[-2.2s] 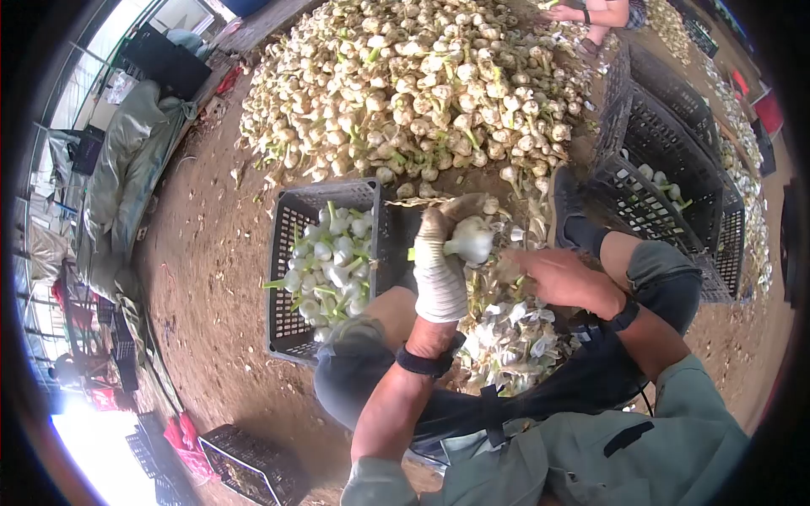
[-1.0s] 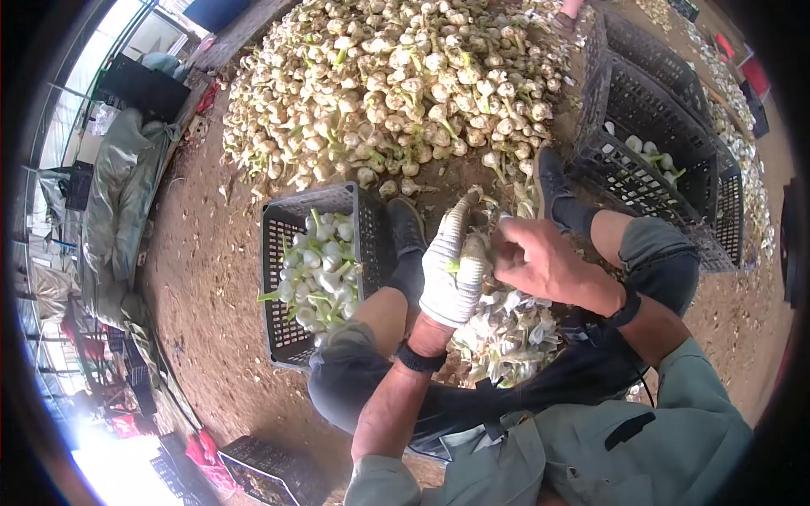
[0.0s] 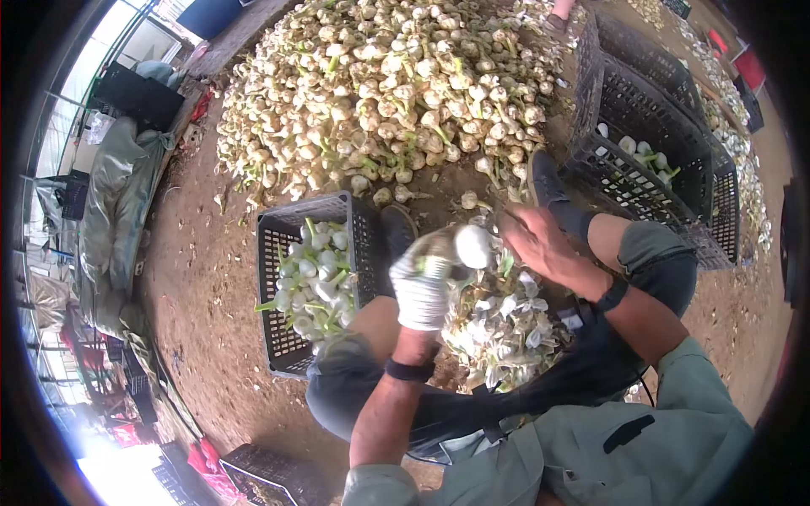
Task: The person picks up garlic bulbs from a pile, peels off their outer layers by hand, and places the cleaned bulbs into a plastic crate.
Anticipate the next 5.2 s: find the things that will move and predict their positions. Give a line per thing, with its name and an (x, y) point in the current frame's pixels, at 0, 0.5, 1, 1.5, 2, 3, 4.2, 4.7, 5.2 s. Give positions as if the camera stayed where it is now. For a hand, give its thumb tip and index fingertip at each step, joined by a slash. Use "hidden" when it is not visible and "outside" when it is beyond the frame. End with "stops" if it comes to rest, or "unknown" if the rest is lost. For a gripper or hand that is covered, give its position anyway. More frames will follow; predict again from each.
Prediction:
garlic bulb: (470, 200) (470, 200) (461, 212) (469, 234) (475, 237) (478, 244) (479, 278) (473, 254) (472, 257)
left hand: (440, 237)/(442, 227) (353, 229)/(383, 217) (434, 227)/(423, 212) (484, 245)/(464, 211) (494, 248)/(466, 219) (496, 250)/(470, 229) (441, 251)/(504, 236) (489, 251)/(452, 207) (475, 244)/(470, 224)
right hand: (498, 218)/(504, 217) (483, 204)/(488, 199) (479, 203)/(481, 195) (493, 216)/(491, 213) (490, 217)/(490, 219) (498, 225)/(495, 229) (507, 253)/(498, 247) (493, 234)/(497, 247) (492, 251)/(493, 256)

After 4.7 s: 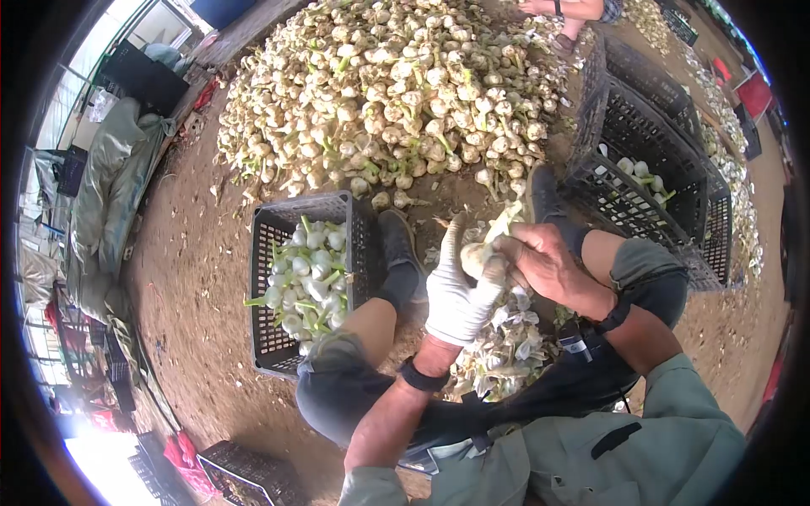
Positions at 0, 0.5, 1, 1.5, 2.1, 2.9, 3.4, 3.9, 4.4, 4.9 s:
garlic bulb: (478, 258) (475, 262) (502, 273) (456, 261) (452, 269) (483, 262) (482, 257) (458, 250) (477, 248) (475, 257)
left hand: (495, 255)/(458, 212) (480, 249)/(473, 231) (495, 258)/(493, 237) (434, 236)/(450, 239) (428, 238)/(444, 240) (457, 244)/(468, 239) (459, 244)/(480, 241) (461, 262)/(449, 216) (477, 252)/(459, 215) (478, 273)/(456, 220)
right hand: (498, 240)/(501, 253) (496, 257)/(496, 263) (518, 248)/(512, 267) (520, 247)/(513, 230) (544, 275)/(558, 278) (517, 267)/(510, 265) (491, 233)/(490, 232) (496, 252)/(488, 224) (494, 260)/(491, 230) (493, 262)/(488, 234)

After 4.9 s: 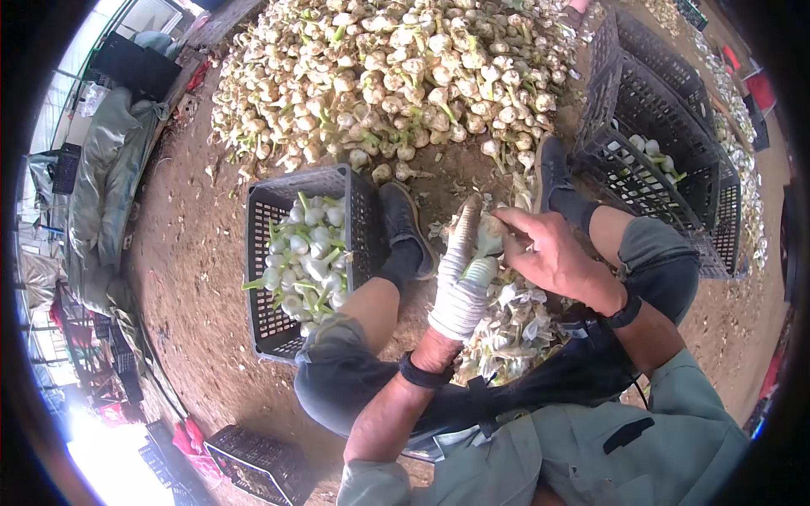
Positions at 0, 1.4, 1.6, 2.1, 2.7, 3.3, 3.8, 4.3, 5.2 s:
garlic bulb: (487, 237) (481, 238) (486, 242) (492, 250) (488, 251) (466, 238) (469, 257) hidden hidden
left hand: (490, 255)/(466, 195) (479, 246)/(474, 201) (485, 245)/(476, 204) (486, 254)/(480, 195) (495, 250)/(478, 194) (454, 243)/(458, 196) (439, 220)/(466, 222) (323, 233)/(379, 190) (457, 222)/(450, 208)
right hand: (507, 242)/(501, 211) (511, 237)/(517, 217) (509, 242)/(513, 227) (508, 247)/(512, 236) (514, 254)/(516, 245) (515, 235)/(517, 229) (512, 227)/(518, 228) (500, 226)/(511, 229) (511, 225)/(512, 213)

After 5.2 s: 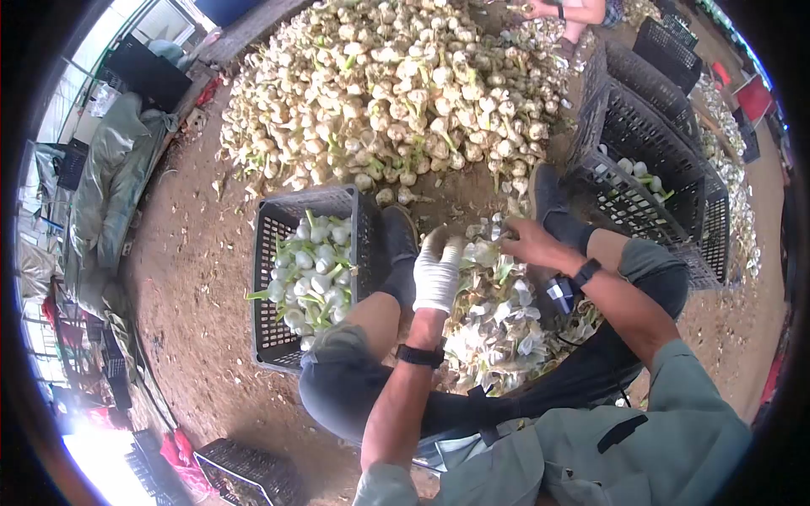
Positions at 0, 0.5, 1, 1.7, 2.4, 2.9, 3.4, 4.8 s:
garlic bulb: (480, 252) (495, 230) (492, 239) (492, 236) (487, 241) (489, 247) (483, 243) (458, 236)
left hand: (457, 235)/(450, 225) (516, 235)/(488, 201) (514, 251)/(483, 210) (508, 251)/(478, 213) (493, 235)/(474, 213) (458, 223)/(490, 230) (447, 219)/(486, 234) (437, 226)/(443, 196)
right hand: (505, 241)/(507, 231) (518, 218)/(517, 222) (505, 225)/(514, 225) (511, 220)/(516, 230) (504, 229)/(511, 236) (504, 232)/(497, 236) (504, 223)/(497, 236) (503, 265)/(496, 230)

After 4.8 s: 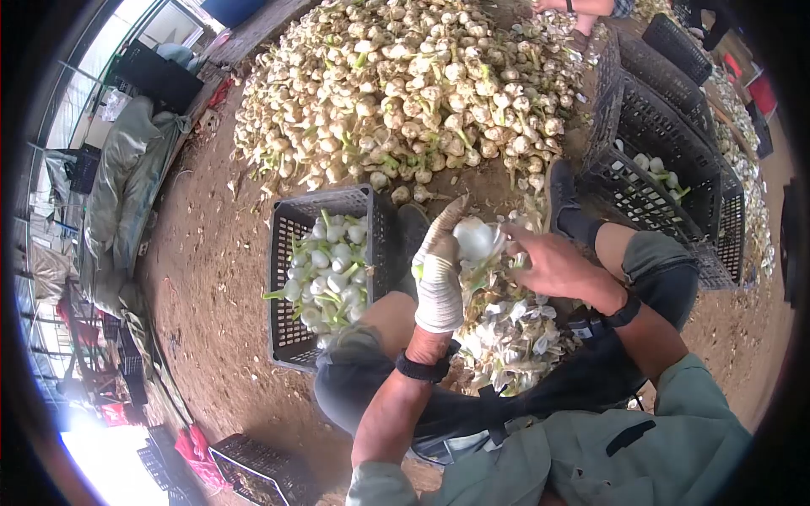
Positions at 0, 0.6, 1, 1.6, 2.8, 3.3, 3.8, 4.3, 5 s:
garlic bulb: (472, 240) (501, 245) (491, 232) (502, 237) (498, 256) (496, 260) (491, 267) (480, 253) (458, 256)
left hand: (450, 232)/(457, 199) (497, 252)/(475, 196) (489, 238)/(475, 193) (497, 231)/(489, 214) (478, 230)/(490, 229) (472, 232)/(487, 232) (474, 230)/(486, 226) (449, 227)/(471, 231) (423, 231)/(441, 231)
right hand: (518, 267)/(511, 231) (527, 248)/(529, 234) (517, 241)/(523, 228) (536, 217)/(536, 215) (518, 263)/(527, 252) (521, 256)/(530, 252) (513, 247)/(511, 245) (511, 255)/(522, 254) (502, 300)/(502, 294)

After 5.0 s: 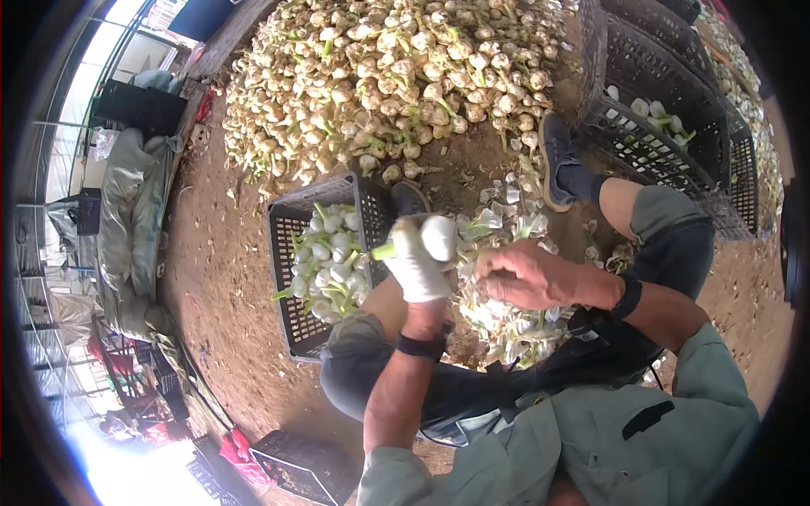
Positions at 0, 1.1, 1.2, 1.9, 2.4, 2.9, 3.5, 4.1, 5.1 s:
garlic bulb: hidden (481, 184) (473, 203) (485, 222) (489, 219) (476, 219) (481, 234) (458, 220) (468, 226)
left hand: (396, 217)/(417, 213) (405, 203)/(410, 192) (454, 210)/(439, 194) (497, 227)/(471, 200) (485, 215)/(484, 200) (482, 215)/(462, 185) (452, 210)/(487, 194) (428, 213)/(442, 188) (439, 211)/(464, 196)
right hand: (484, 282)/(485, 275) (496, 169)/(505, 172) (496, 179)/(506, 177) (502, 198)/(518, 208) (505, 190)/(507, 206) (492, 194)/(489, 203) (492, 200)/(485, 210) (515, 213)/(515, 188) (488, 237)/(502, 229)

